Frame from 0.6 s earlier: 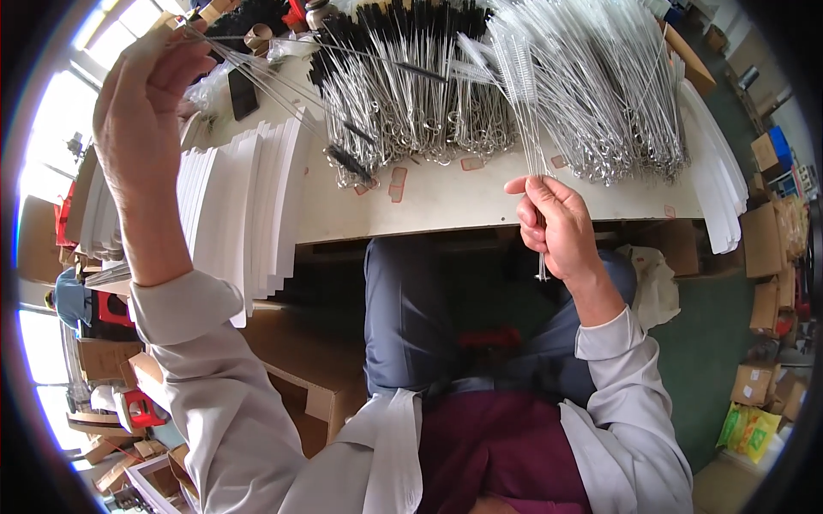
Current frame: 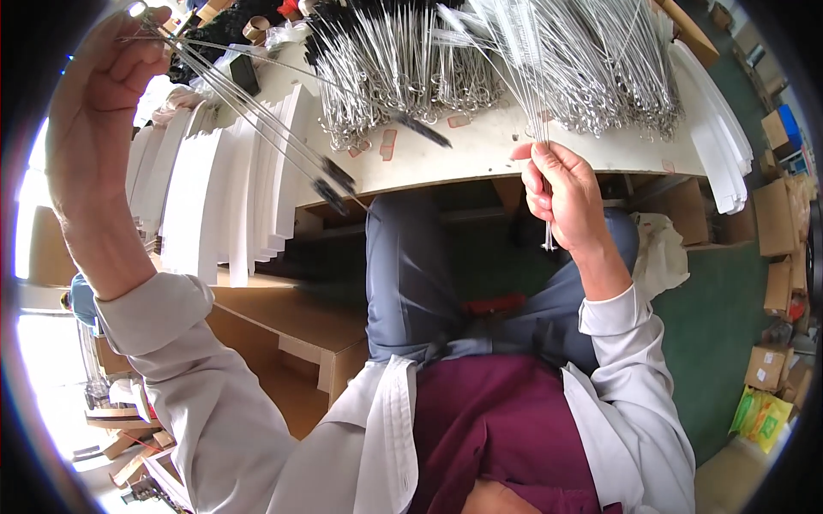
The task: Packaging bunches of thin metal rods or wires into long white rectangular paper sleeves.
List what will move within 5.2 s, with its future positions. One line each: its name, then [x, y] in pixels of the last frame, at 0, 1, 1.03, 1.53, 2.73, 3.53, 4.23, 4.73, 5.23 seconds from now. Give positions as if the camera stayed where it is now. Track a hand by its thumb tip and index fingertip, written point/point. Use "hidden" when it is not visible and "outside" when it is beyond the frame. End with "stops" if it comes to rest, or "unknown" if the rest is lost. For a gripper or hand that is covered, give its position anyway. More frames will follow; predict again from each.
bunch of white-bristled wire brushes: [539, 118] [484, 134] [485, 136] [516, 143] [499, 168] [488, 174] [480, 184] [483, 180] [485, 189]
ring of black-bristled wire brushes: [264, 113] [502, 229] [502, 231] [509, 247] [510, 218] [501, 218] [488, 216] [486, 208] [483, 210]
left hand: [101, 46]/[139, 21] [482, 175]/[490, 171] [481, 173]/[490, 168] [492, 173]/[502, 172] [467, 156]/[477, 147] [475, 157]/[481, 150] [442, 130]/[447, 127] [433, 122]/[443, 119] [413, 116]/[422, 115]
right hand: [540, 144]/[514, 157] [512, 202]/[494, 216] [511, 204]/[494, 218] [527, 202]/[508, 219] [520, 216]/[498, 241] [512, 218]/[494, 242] [505, 226]/[488, 251] [505, 224]/[489, 248] [509, 235]/[493, 260]

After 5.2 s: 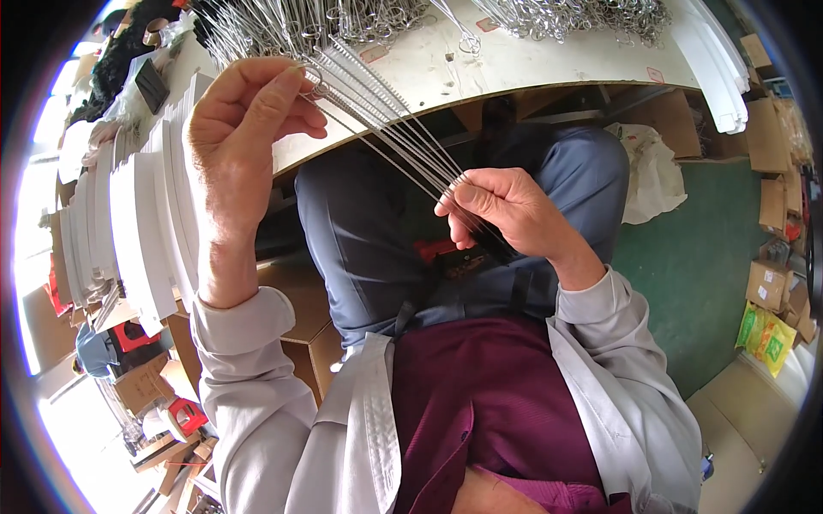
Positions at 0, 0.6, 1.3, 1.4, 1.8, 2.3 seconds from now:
ring of black-bristled wire brushes: [411, 163] [403, 150] [398, 145] [401, 144] [407, 145] [395, 155]
left hand: [282, 73]/[299, 66] [287, 78]/[295, 71] [294, 85]/[298, 82] [302, 95]/[301, 87] [323, 126]/[322, 100] [291, 123]/[292, 120]

